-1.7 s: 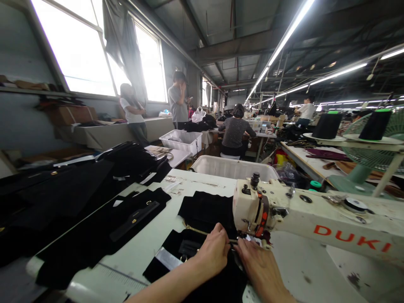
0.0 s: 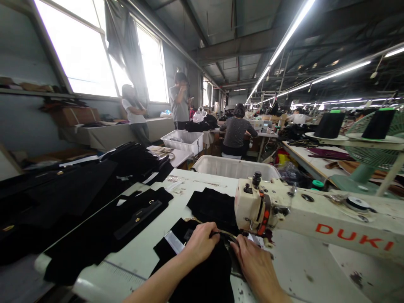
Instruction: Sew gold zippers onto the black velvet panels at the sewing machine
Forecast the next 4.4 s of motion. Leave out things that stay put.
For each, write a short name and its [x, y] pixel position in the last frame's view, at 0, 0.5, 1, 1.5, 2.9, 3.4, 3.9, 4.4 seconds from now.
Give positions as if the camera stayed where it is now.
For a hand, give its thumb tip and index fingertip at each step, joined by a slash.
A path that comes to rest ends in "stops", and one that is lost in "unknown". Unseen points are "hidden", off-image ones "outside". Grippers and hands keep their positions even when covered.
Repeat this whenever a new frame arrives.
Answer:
black velvet panel with white label and leather strip: [193, 261] [192, 261] [192, 262] [186, 262] [181, 263] [181, 266] [177, 247] [181, 263]
left hand: [215, 237]/[219, 237] [217, 237]/[220, 240] [213, 239]/[213, 243] [201, 242]/[202, 244] [207, 239]/[211, 241] [206, 241]/[209, 242] [211, 245]/[206, 236] [202, 240]/[208, 240]
right hand: [235, 242]/[237, 244] [231, 239]/[233, 241] [231, 240]/[232, 241] [228, 244]/[231, 250] [226, 240]/[229, 244] [219, 240]/[223, 242] [225, 241]/[227, 252] [216, 241]/[219, 238]

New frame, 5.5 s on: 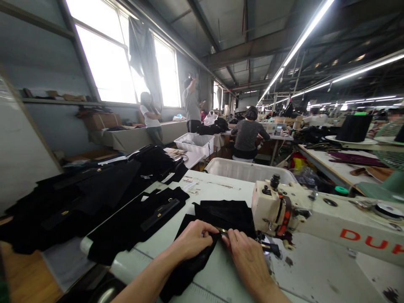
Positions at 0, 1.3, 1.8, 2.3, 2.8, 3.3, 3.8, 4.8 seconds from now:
black velvet panel with white label and leather strip: [188, 261] [170, 264] [168, 267] [166, 269] [166, 275] [165, 272] [164, 274] [167, 272]
left hand: [208, 241]/[219, 234] [184, 244]/[197, 236] [183, 246]/[198, 238] [184, 248]/[198, 240] [183, 255]/[198, 245] [179, 254]/[193, 246] [178, 255]/[194, 247] [198, 246]/[202, 247]
right hand: [227, 238]/[229, 241] [218, 240]/[221, 241] [218, 239]/[222, 243] [217, 239]/[218, 242] [215, 240]/[215, 245] [215, 244]/[218, 248] [215, 244]/[217, 246] [216, 246]/[217, 252]

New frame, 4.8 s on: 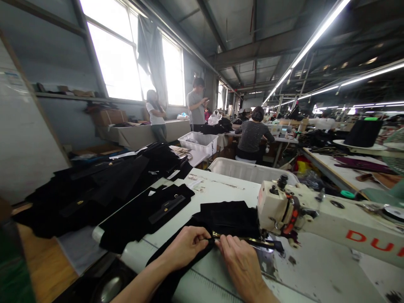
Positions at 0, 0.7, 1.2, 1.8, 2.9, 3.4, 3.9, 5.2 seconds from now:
black velvet panel with white label and leather strip: [177, 261] [177, 225] [170, 257] [170, 257] [170, 257] [170, 257] [185, 246] [242, 246]
black velvet panel with gold zipper: [229, 221] [230, 210] [273, 297] outside [293, 302] [311, 293] [317, 291] [304, 268]
left hand: [205, 239]/[208, 241] [213, 228]/[214, 211] [234, 293]/[243, 299] [269, 285]/[270, 264] [286, 262]/[276, 260] [282, 271]/[272, 264] [215, 222]/[209, 221] [258, 267]/[271, 244]
right hand: [223, 240]/[223, 246] outside outside/[307, 283] [277, 269]/[273, 260] [281, 262]/[278, 259] [277, 273]/[268, 255] [273, 273]/[264, 256] [270, 270]/[264, 253]

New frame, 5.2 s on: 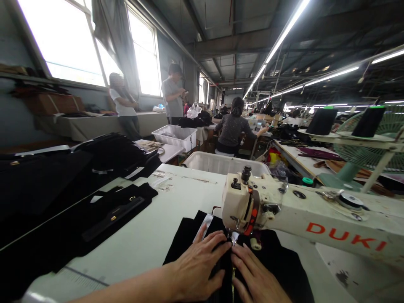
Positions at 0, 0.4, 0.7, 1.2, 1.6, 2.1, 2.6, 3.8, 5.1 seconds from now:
black velvet panel with white label and leather strip: [197, 261] outside outside outside outside outside outside [194, 274] [191, 254]
black velvet panel with gold zipper: [268, 269] outside outside outside outside outside outside [277, 290] [269, 266]
left hand: [219, 279]/[235, 248] [223, 281]/[232, 254] outside/[235, 293] outside/[236, 294] outside/[236, 293] outside/[236, 295] outside/[237, 290] outside/[236, 272] outside/[239, 264]
right hand: [234, 277]/[229, 258] [238, 284]/[229, 259] outside/[231, 266] outside/[231, 269] outside/[232, 272] outside/[231, 272] outside/[228, 276] [237, 279]/[230, 257] [234, 267]/[230, 248]

